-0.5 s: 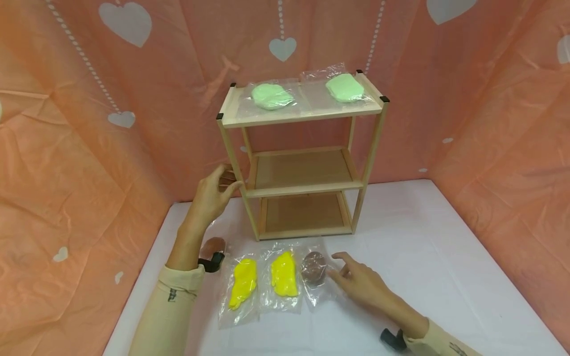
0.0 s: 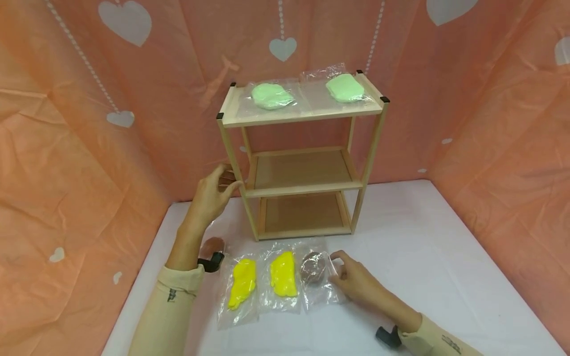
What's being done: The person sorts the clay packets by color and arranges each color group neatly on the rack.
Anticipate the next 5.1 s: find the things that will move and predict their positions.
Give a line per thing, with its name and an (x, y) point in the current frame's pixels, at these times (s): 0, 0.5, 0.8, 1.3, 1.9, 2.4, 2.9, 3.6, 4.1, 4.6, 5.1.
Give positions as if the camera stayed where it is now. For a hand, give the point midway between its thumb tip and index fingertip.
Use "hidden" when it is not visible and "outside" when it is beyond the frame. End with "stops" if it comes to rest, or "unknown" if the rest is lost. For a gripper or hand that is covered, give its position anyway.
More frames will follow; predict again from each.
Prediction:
brown clay packet: (313, 267) (313, 268) (313, 266) (314, 262) (319, 256) (323, 248) (325, 239) (328, 224) (329, 203) (331, 187) (333, 185)
right hand: (325, 271) (324, 273) (324, 270) (325, 264) (326, 256) (332, 247) (336, 239) (343, 226) (346, 206) (343, 183) (346, 185)

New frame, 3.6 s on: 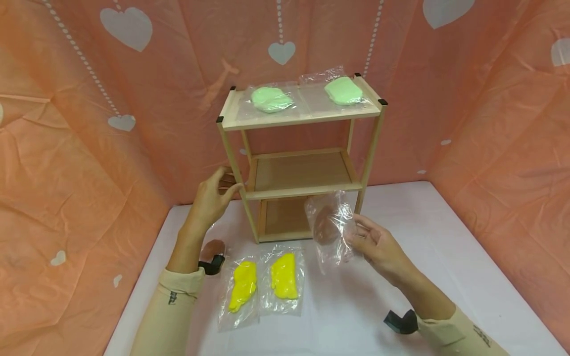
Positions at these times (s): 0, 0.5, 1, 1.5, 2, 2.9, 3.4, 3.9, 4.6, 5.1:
brown clay packet: (328, 225) (329, 205) (330, 188) (332, 186) (333, 186) (332, 185) (328, 177) (328, 170) stops
right hand: (343, 227) (345, 207) (343, 185) (345, 187) (353, 190) (341, 204) (339, 192) (337, 184) stops

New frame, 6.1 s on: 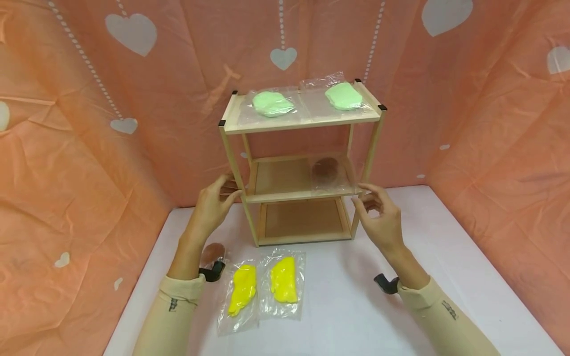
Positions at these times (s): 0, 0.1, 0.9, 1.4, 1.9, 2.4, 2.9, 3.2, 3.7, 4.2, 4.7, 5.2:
brown clay packet: (212, 254) (212, 254) (212, 254) (212, 254) (211, 257) (214, 255) (215, 254) (216, 253) (218, 251) (217, 246) (214, 236) (216, 233)
left hand: (238, 186) (237, 189) (213, 227) (196, 247) (193, 257) (197, 253) (201, 254) (205, 254) (209, 252) (207, 247) (202, 237) (203, 237)
right hand: (353, 194) (356, 192) (367, 175) stops

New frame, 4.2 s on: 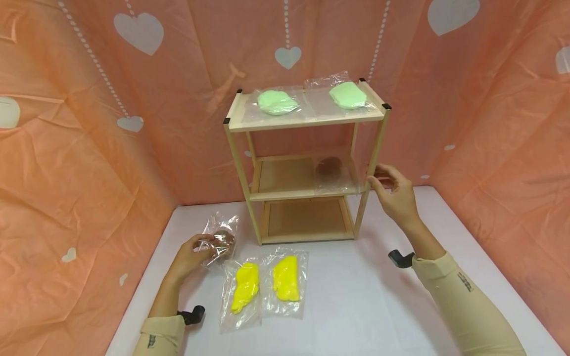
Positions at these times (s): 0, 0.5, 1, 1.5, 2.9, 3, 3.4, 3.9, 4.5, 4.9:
brown clay packet: (221, 243) (218, 233) (220, 230) (216, 234) (258, 222) (262, 218) (277, 206) (282, 192) stops
left hand: (210, 244) (206, 235) (207, 234) (203, 238) (242, 229) (246, 225) (262, 211) (268, 196) (270, 192) (272, 195)

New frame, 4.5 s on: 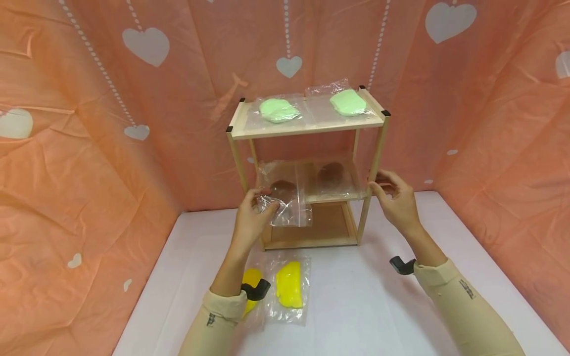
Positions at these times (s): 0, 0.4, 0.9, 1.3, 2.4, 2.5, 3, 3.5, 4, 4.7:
brown clay packet: (283, 194) (283, 194) (283, 196) (283, 195) (285, 195) (286, 195) (288, 193) (281, 187) (284, 184) (285, 181)
left hand: (272, 197) (274, 201) (277, 205) (276, 207) (272, 210) (273, 211) (275, 206) (272, 197) (273, 195) (272, 189)

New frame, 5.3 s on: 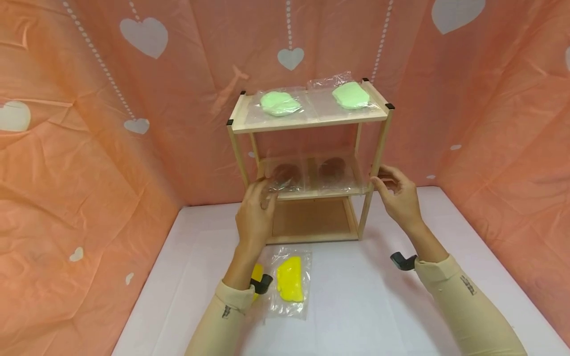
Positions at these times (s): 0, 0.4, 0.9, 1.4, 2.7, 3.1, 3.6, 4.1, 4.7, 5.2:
yellow clay packet: (256, 277) (256, 277) (256, 277) (256, 277) (249, 288) (250, 282) (249, 281) (252, 277) (247, 270) (250, 262)
left hand: (271, 186) (261, 203) (243, 228) (232, 252) (233, 287) (236, 284) (236, 280) (235, 278) (227, 271) (225, 264)

